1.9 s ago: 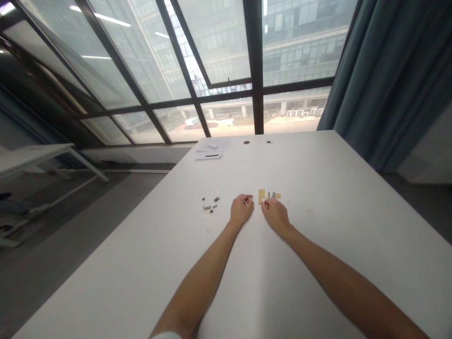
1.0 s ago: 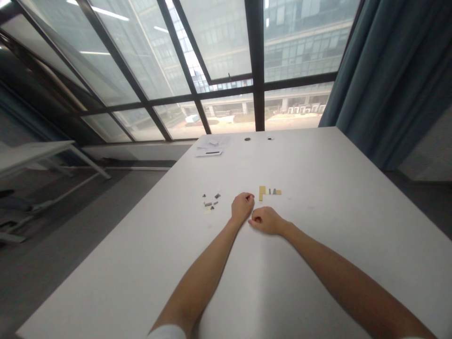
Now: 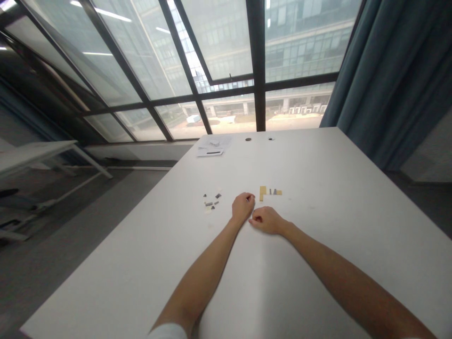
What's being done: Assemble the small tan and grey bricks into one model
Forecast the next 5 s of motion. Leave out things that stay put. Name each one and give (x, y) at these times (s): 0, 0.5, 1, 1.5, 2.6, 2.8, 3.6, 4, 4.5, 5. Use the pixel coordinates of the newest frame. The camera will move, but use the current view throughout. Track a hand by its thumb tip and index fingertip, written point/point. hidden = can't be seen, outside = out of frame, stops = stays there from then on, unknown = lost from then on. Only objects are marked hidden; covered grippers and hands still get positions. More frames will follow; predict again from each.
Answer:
grey rectangular brick: (209, 203) (209, 203) (209, 203) hidden (239, 189) (255, 193) (257, 196) (257, 196) stops
left hand: (251, 198)/(255, 198) (251, 197)/(255, 198) (249, 196)/(252, 198) (212, 202)/(210, 200) (244, 191)/(244, 189) (256, 193)/(256, 191) (260, 201)/(261, 199) (260, 201)/(261, 200) (253, 196)/(257, 193) (256, 198)/(259, 195)
right hand: (252, 221)/(260, 225) (251, 221)/(259, 225) (251, 221)/(259, 225) (251, 220)/(259, 224) (253, 209)/(249, 204) (261, 199)/(255, 195) (261, 199)/(255, 198) (261, 199)/(256, 198) (258, 201)/(260, 193) (259, 200)/(259, 193)

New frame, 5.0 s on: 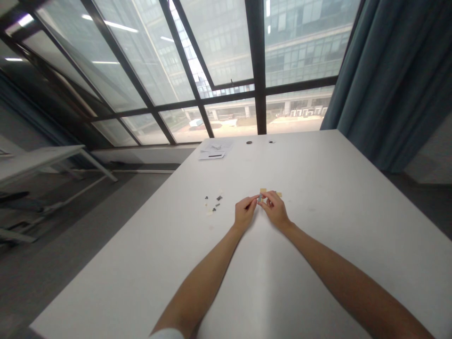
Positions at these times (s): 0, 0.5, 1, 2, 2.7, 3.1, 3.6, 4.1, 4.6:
right hand: (259, 202)/(259, 195) (261, 198)/(262, 192) (266, 200)/(267, 197) (267, 206)/(270, 208) stops

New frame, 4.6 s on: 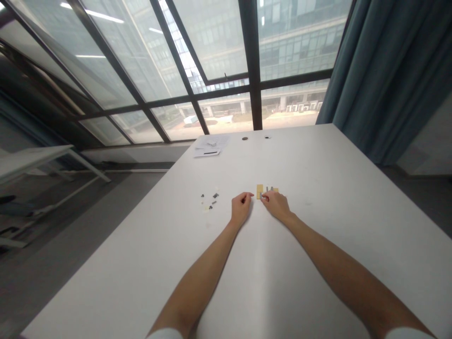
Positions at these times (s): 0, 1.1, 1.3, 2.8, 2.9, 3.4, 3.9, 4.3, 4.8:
small white brick: (203, 202) (203, 202) (203, 202) hidden hidden (200, 204) (218, 198) (234, 192) (254, 196)
left hand: (249, 195)/(254, 197) (249, 195)/(253, 197) (249, 195)/(253, 197) (219, 190)/(219, 190) (211, 191)/(210, 192) (201, 200)/(198, 207) unknown
right hand: (264, 198)/(264, 201) (253, 214)/(259, 218) (253, 214)/(259, 218) (252, 213)/(258, 218) (252, 213)/(258, 218) (252, 213)/(258, 218) (252, 213)/(258, 218) (253, 208)/(252, 209) (256, 198)/(254, 199)

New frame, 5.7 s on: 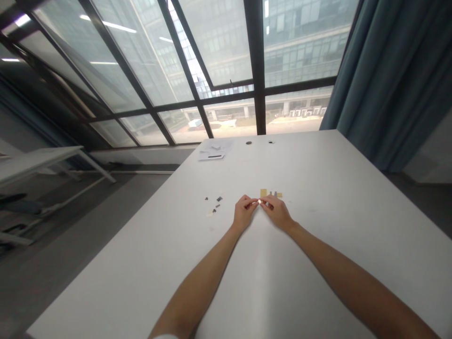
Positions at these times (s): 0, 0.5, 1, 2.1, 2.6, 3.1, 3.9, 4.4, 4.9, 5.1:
small white brick: (259, 202) (260, 202) (259, 202) (260, 202) (270, 195) (268, 202) stops
right hand: (262, 203)/(258, 201) (262, 205)/(259, 203) (262, 205)/(259, 203) (261, 205)/(259, 204) (272, 197)/(271, 196) (269, 204)/(268, 204) stops

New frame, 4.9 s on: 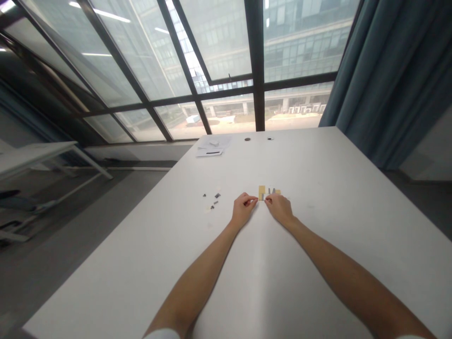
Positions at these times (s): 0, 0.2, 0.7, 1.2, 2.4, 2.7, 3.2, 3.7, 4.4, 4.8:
left hand: (257, 200)/(258, 200) (257, 200)/(258, 200) (257, 200)/(258, 200) (255, 199)/(256, 199) (250, 203)/(251, 204) (249, 204)/(251, 204) (249, 203)/(251, 204) (249, 204)/(251, 204) (220, 202)/(217, 201) (210, 212)/(202, 213)
right hand: (266, 200)/(267, 202) (266, 200)/(266, 202) (266, 200)/(266, 201) (265, 199)/(267, 205) (253, 220)/(260, 223) stops

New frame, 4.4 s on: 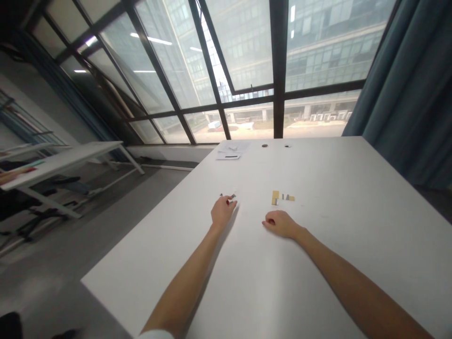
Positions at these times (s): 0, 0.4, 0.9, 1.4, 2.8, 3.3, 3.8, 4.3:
flat white plate brick: (222, 209) (221, 210) (221, 211) (230, 211) (273, 208) stops
left hand: (235, 202)/(233, 200) (226, 209)/(218, 210) (224, 210)/(219, 211) (231, 214)/(229, 209) (267, 213)/(268, 208) (269, 217)/(269, 212) stops
right hand: (265, 223)/(272, 227) (265, 222)/(272, 227) (265, 222)/(273, 227) (265, 222)/(271, 226) (276, 213)/(275, 207) stops

